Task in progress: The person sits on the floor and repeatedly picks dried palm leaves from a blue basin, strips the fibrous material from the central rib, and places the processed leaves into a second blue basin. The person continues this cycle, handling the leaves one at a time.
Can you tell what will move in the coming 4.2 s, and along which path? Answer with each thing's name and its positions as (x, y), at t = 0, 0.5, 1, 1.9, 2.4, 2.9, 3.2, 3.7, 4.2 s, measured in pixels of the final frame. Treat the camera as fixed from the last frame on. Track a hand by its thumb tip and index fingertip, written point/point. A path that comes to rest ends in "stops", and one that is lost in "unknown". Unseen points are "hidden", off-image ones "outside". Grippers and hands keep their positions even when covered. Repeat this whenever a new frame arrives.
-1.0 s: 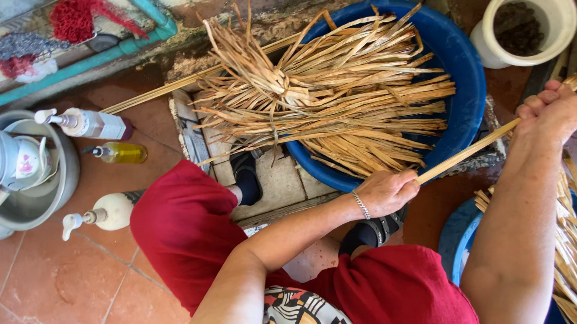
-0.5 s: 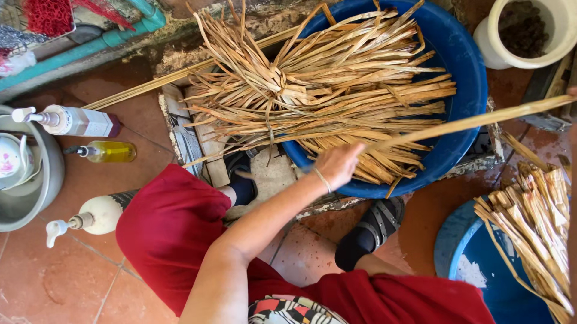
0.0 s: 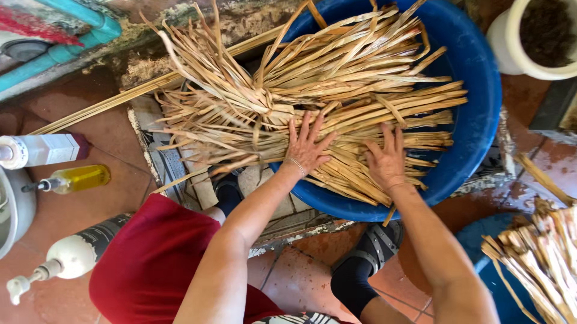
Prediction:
tied bundle of dried leaves: (302, 72) (302, 72) (310, 69) (264, 94) (313, 80) (302, 84) stops
loose bunch of dried leaves: (347, 144) (348, 142) (355, 135) stops
dried leaf strip: hidden hidden hidden (458, 162) (401, 166) (389, 187) (382, 187) (410, 157) (433, 184)
left hand: (330, 158)/(335, 130) (332, 150)/(329, 128) (283, 120)/(286, 106) (239, 95)/(247, 93) (315, 144)/(317, 132) (328, 150)/(324, 142) (343, 177)/(335, 162) (345, 208)/(346, 203) (349, 203)/(352, 191)
right hand: (369, 153)/(366, 140) (369, 152)/(368, 137) (402, 145)/(405, 140) (538, 156)/(521, 154) (441, 163)/(430, 157) (430, 172)/(419, 169) (406, 162)/(388, 164) (429, 148)/(412, 141) (491, 158)/(481, 144)

